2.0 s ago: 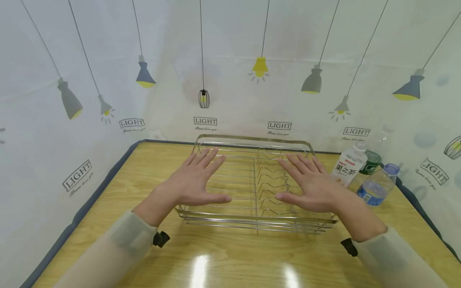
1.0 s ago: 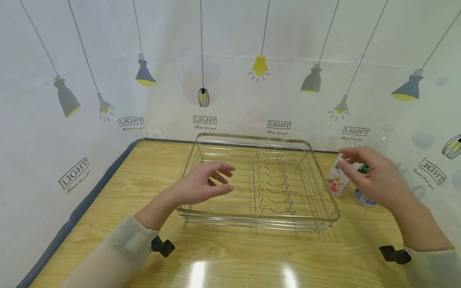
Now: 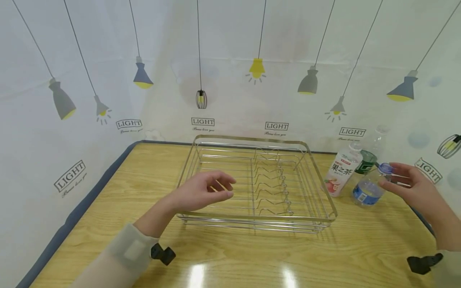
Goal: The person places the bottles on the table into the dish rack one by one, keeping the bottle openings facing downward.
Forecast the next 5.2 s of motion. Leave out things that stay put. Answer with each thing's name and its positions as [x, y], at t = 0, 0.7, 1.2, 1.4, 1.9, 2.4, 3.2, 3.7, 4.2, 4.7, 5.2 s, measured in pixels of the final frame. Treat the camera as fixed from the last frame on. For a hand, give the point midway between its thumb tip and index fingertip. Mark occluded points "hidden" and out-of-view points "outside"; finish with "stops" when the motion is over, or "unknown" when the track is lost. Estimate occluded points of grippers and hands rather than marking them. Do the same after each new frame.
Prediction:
small clear bottle with blue label: [372, 185] [372, 185] [373, 176] [364, 169] [325, 166] [289, 168] [264, 181] [262, 182] [250, 176] [256, 173] [255, 168]
left hand: [235, 187] [236, 189] [238, 188] [241, 187] [242, 184] [244, 178] [252, 179] [251, 180] [238, 174] [245, 174] [247, 171]
right hand: [379, 170] [369, 181] [367, 172] [358, 166] [325, 162] [290, 169] [264, 182] [263, 183] [276, 175] [276, 161] [267, 148]

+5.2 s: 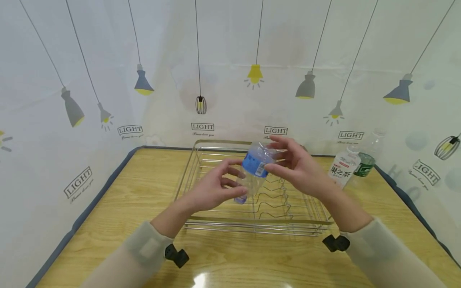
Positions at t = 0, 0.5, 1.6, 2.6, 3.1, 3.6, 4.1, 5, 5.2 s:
small clear bottle with blue label: [253, 170] [251, 171] [257, 164] [239, 134] [220, 130] [206, 132] [202, 134] [205, 152] [206, 153]
left hand: [247, 174] [245, 170] [219, 172] [193, 191] stops
right hand: [266, 152] [259, 155] [262, 149] [246, 120] [227, 116] [214, 118] [210, 122] [212, 140] [211, 141]

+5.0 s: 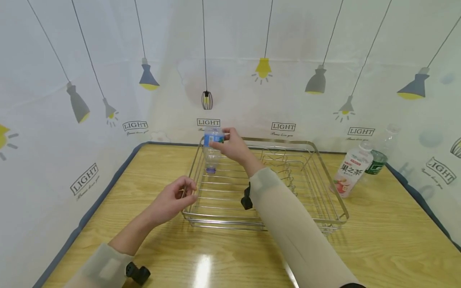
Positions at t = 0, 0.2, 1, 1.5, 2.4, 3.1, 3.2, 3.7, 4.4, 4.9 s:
right hand: [218, 137] [218, 137] [217, 139] [217, 138] [222, 129] [233, 107] [239, 105] [291, 111] [360, 129] [371, 148]

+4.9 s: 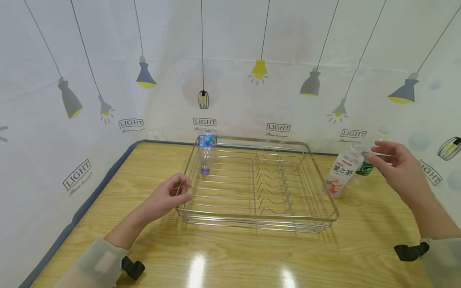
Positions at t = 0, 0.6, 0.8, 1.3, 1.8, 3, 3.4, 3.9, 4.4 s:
white and pink peach tea bottle: [344, 170] [344, 170] [344, 171] [344, 170] [352, 159] [303, 156] [287, 161] [276, 166] [269, 169]
left hand: [194, 189] [194, 189] [194, 189] [195, 189] [196, 185] [223, 157] [248, 155] [260, 164] [250, 167]
right hand: [362, 149] [350, 156] [347, 156] [346, 156] [355, 145] [297, 142] [279, 153] [267, 165] [272, 168]

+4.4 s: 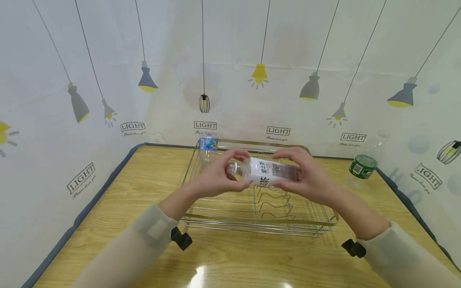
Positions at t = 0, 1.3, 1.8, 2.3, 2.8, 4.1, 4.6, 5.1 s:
white and pink peach tea bottle: [269, 172] [257, 168] [256, 165] [245, 154] [248, 157] [253, 155] [256, 154] [256, 145]
left hand: [250, 170] [247, 173] [245, 169] [236, 160] [241, 159] [225, 165] [201, 173] [190, 183]
right hand: [272, 171] [278, 162] [270, 149] [266, 143] [258, 144] [259, 141] [262, 140] [262, 131]

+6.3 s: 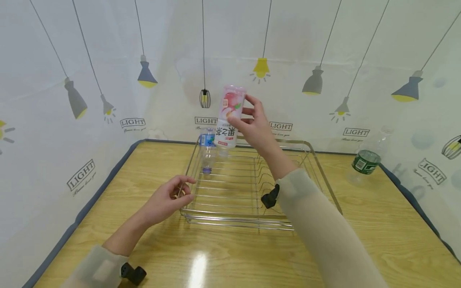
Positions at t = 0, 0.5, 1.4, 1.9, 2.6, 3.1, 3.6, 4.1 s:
white and pink peach tea bottle: [230, 119] [228, 123] [229, 140] [228, 143] stops
right hand: [237, 108] [235, 112] [236, 128] [235, 131] [233, 137] [233, 137] [236, 133] [233, 117]

